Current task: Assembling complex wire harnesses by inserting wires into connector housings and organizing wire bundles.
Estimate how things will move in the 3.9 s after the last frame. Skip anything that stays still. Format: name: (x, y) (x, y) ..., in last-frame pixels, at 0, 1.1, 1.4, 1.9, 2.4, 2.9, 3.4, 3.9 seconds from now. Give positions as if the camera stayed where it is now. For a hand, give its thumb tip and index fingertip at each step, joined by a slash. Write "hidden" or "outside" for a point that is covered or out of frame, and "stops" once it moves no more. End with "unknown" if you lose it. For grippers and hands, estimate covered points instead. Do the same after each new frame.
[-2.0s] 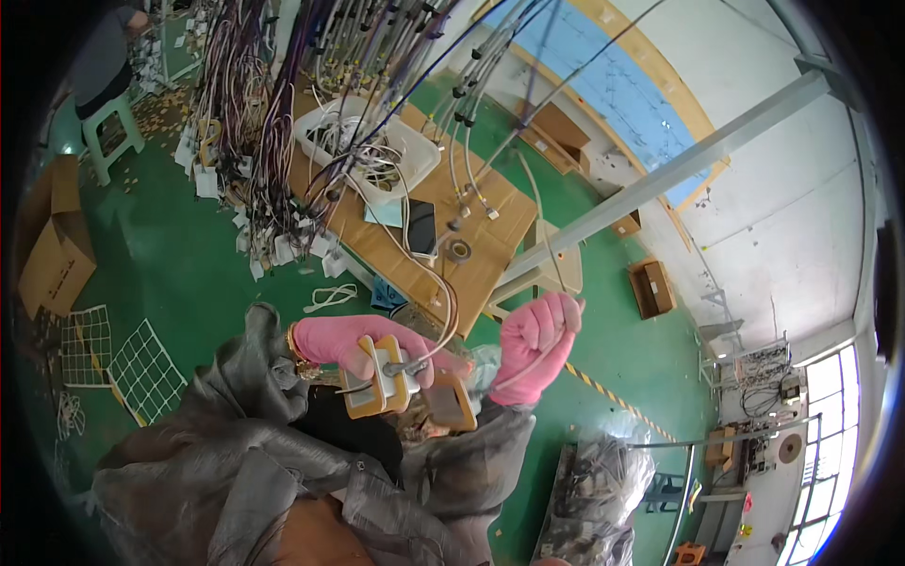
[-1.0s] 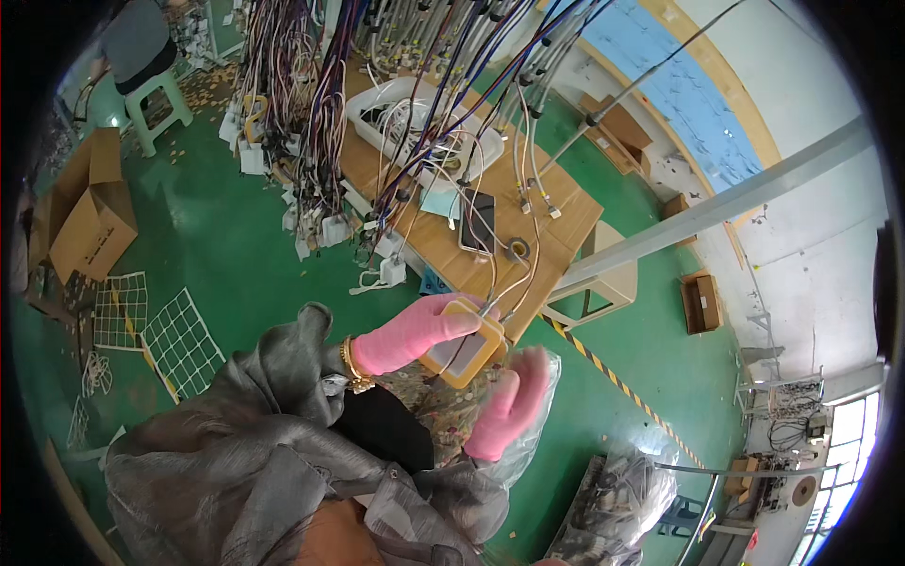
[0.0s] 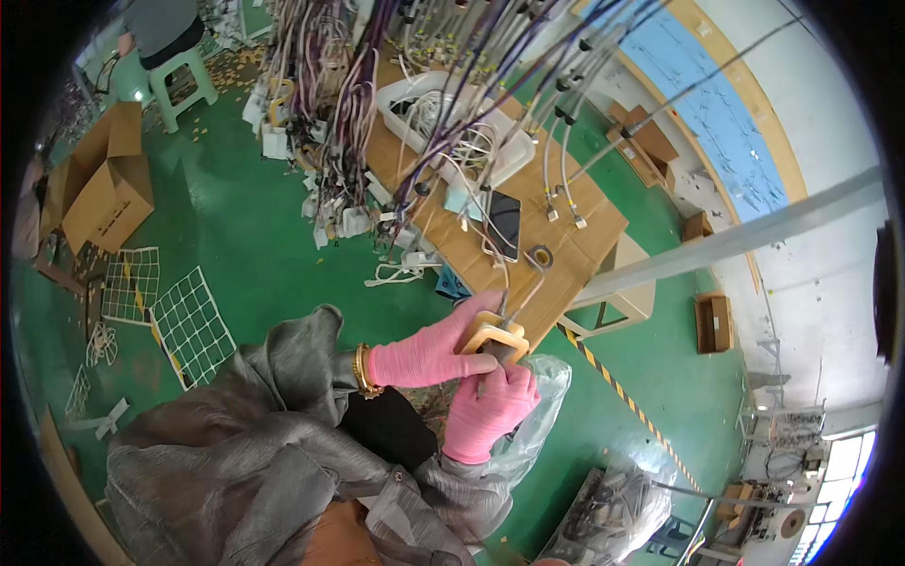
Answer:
stack of yellow-rimmed wired connector housings: (493, 340) (425, 303) (481, 331) (481, 353) (468, 354) (459, 359) (462, 367) (453, 334)
yellow-rimmed white housing with wires: hidden (485, 373) (477, 374) (481, 368) (470, 372) (453, 375) (457, 382) (452, 352)
left hand: (494, 358)/(498, 299) (408, 304)/(429, 265) (473, 348)/(489, 305) (486, 395)/(495, 333) (474, 396)/(489, 329) (455, 406)/(484, 335) (466, 411)/(482, 341) (465, 378)/(465, 315)
right hand: (473, 368)/(484, 359) (496, 338)/(477, 329) (496, 367)/(511, 339) (481, 367)/(501, 366) (494, 388)/(522, 353) (474, 388)/(500, 346) (461, 392)/(499, 362) (477, 365)/(501, 348)

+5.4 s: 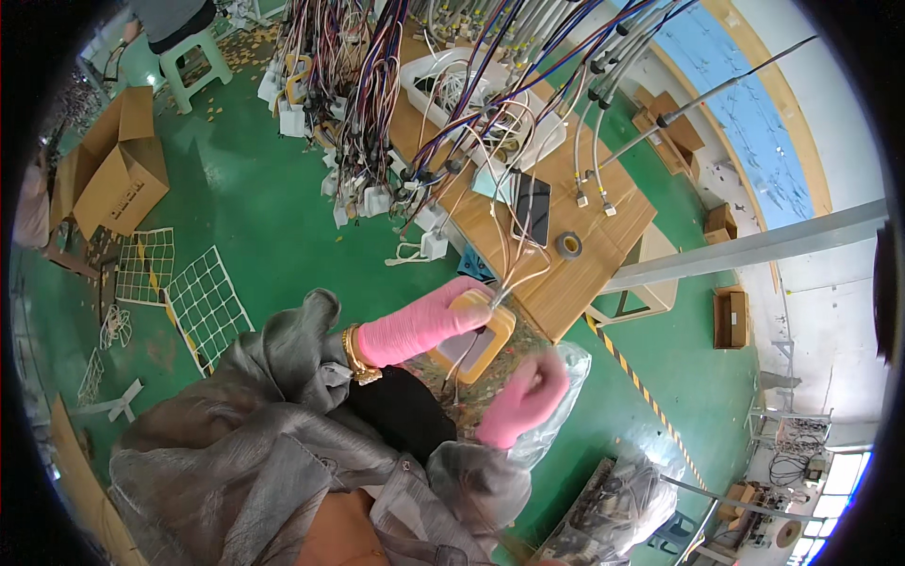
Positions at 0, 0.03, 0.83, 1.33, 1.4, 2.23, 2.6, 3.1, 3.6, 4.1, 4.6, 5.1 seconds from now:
stack of yellow-rimmed wired connector housings: (474, 337) (474, 336) (495, 331) (424, 294) (321, 256) (28, 299) hidden hidden (105, 163) (547, 394) (608, 380) (580, 416)
yellow-rimmed white housing with wires: (470, 342) (470, 342) (490, 341) hidden hidden hidden hidden hidden hidden hidden hidden hidden
left hand: (490, 317)/(492, 310) (491, 298)/(493, 301) (505, 325)/(499, 296) (425, 285)/(438, 263) (321, 249)/(350, 226) unknown
right hand: (518, 356)/(531, 348) (509, 363)/(530, 354) (480, 366)/(488, 363) (453, 375)/(464, 364) (475, 365)/(485, 355) (541, 147)/(567, 128) (514, 110)/(529, 100) (547, 224)/(535, 233) (716, 483)/(689, 480) (732, 502)/(691, 503) (715, 505)/(681, 523) (698, 447)/(680, 448)

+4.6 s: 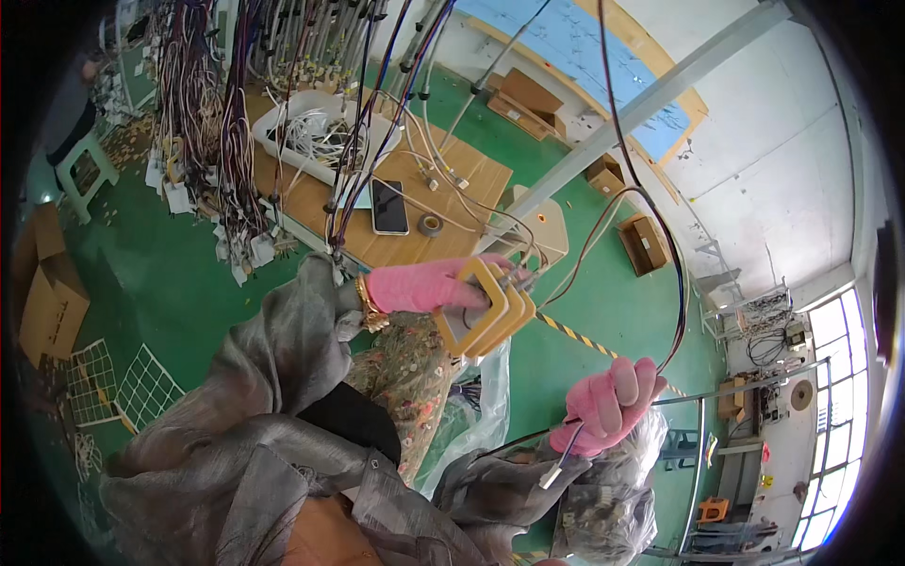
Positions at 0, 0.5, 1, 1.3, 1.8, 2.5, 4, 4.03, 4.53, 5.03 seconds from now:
stack of yellow-rimmed wired connector housings: (484, 308) (463, 342) (527, 275) (495, 239) (426, 291) (411, 300) (403, 331) (404, 332) (410, 334) (345, 322)
yellow-rimmed white housing with wires: hidden hidden (427, 364) (431, 363) (430, 339) (420, 334) (404, 357) (405, 358) (411, 359) (326, 338)
left hand: (486, 312)/(517, 273) (459, 325)/(503, 324) (527, 280)/(555, 267) (492, 226)/(517, 227) (421, 303)/(419, 273) (416, 323)/(420, 280) (420, 381)/(406, 298) (420, 382)/(405, 297) (424, 385)/(412, 301) (308, 293)/(369, 278)
right hand: (657, 374)/(632, 406) (617, 338)/(599, 346) (401, 369)/(433, 326) (444, 367)/(444, 347) (453, 339)/(457, 314) (437, 324)/(442, 307) (420, 351)/(439, 316) (420, 351)/(440, 317) (425, 348)/(448, 318) (420, 323)/(417, 301)

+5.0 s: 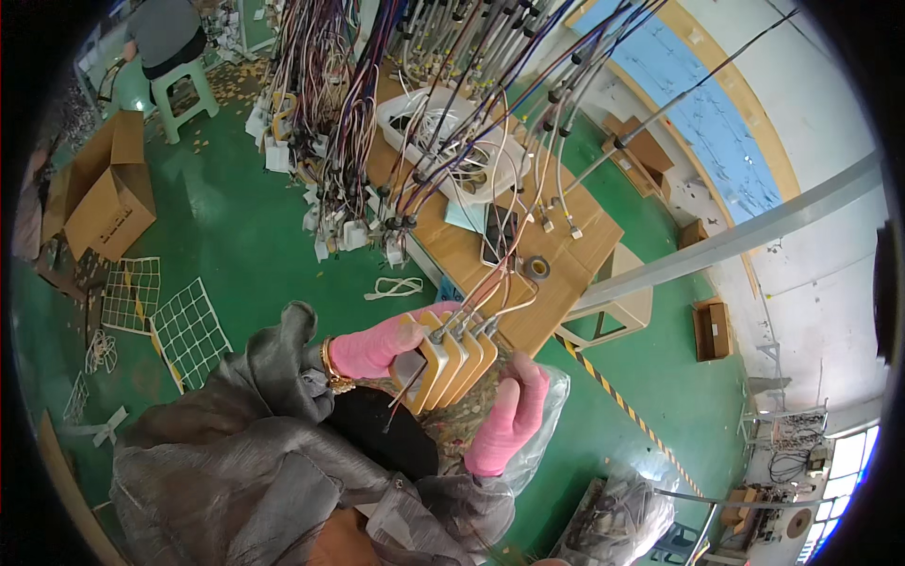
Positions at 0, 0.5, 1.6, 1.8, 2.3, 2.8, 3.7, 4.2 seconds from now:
stack of yellow-rimmed wired connector housings: (441, 364) (430, 375) (432, 422) (431, 425) (390, 382) (389, 383) (417, 388) (61, 320)
left hand: (416, 328)/(474, 320) (400, 314)/(457, 335) (415, 456)/(470, 395) (415, 452)/(470, 394) (375, 324)/(442, 385) (356, 322)/(446, 379) (405, 375)/(465, 375) (32, 246)/(44, 221)
right hand: (511, 380)/(515, 357) (504, 355)/(479, 358) (467, 407)/(483, 389) (470, 403)/(482, 389) (463, 384)/(445, 377) (462, 393)/(447, 385) (473, 379)/(471, 365) (461, 340)/(456, 333)

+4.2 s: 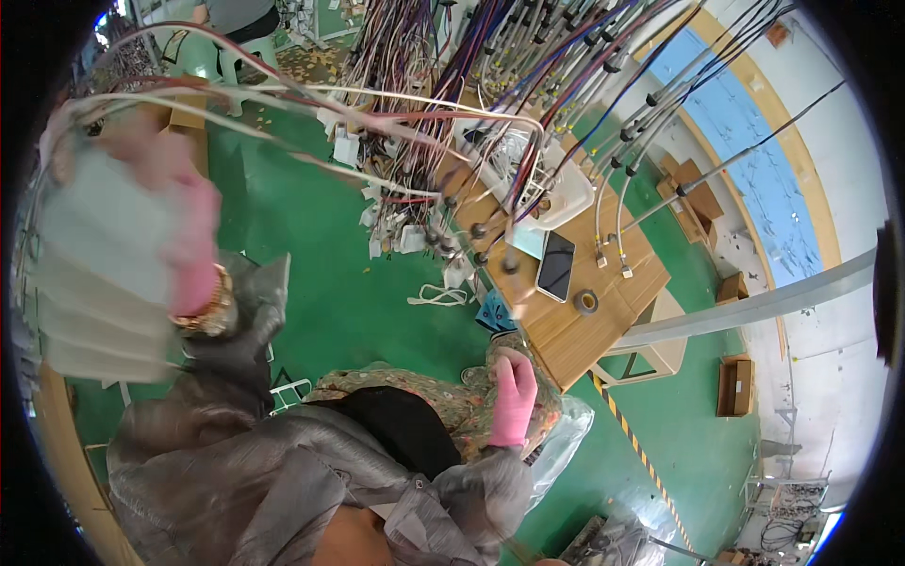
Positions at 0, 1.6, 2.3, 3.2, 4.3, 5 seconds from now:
stack of yellow-rimmed wired connector housings: (106, 269) (92, 141) (488, 323) (527, 388) (520, 376) (506, 378)
yellow-rimmed white housing with wires: hidden hidden (525, 468) (557, 432) (557, 432) (529, 435)
left hand: (84, 185)/(104, 162) (61, 167)/(80, 133) (488, 301)/(510, 281) (541, 377)/(536, 360) (511, 398)/(526, 351) (501, 387)/(515, 348)
right hand: (506, 360)/(501, 353) (532, 475)/(532, 478) (517, 479)/(537, 469) (498, 430)/(512, 423) (503, 415)/(512, 412) (536, 434)/(545, 429)

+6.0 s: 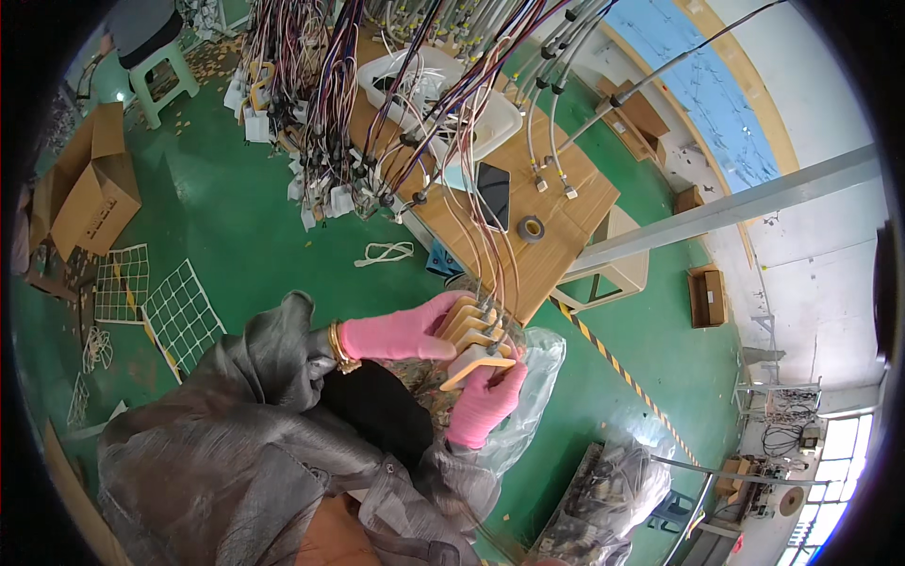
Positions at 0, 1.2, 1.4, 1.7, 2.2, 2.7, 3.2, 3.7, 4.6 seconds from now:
stack of yellow-rimmed wired connector housings: (471, 325) (473, 334) (472, 329) (473, 335) (473, 341) (472, 350) (456, 369) (451, 374) (454, 349)
yellow-rimmed white housing with wires: (477, 365) (466, 387) (461, 388) (466, 388) (472, 385) (474, 376) (446, 387) (441, 393) (451, 388)
left hand: (459, 353)/(475, 301) (464, 362)/(471, 297) (473, 358)/(474, 303) (470, 365)/(472, 295) (462, 371)/(480, 302) (466, 395)/(484, 308) (452, 415)/(478, 335) (446, 419)/(472, 342) (460, 401)/(476, 322)
right hand: (489, 358)/(504, 346) (485, 379)/(502, 358) (477, 377)/(504, 358) (482, 376)/(507, 358) (489, 381)/(511, 361) (480, 371)/(506, 354) (475, 381)/(481, 330) (427, 381)/(480, 334) (480, 393)/(488, 380)

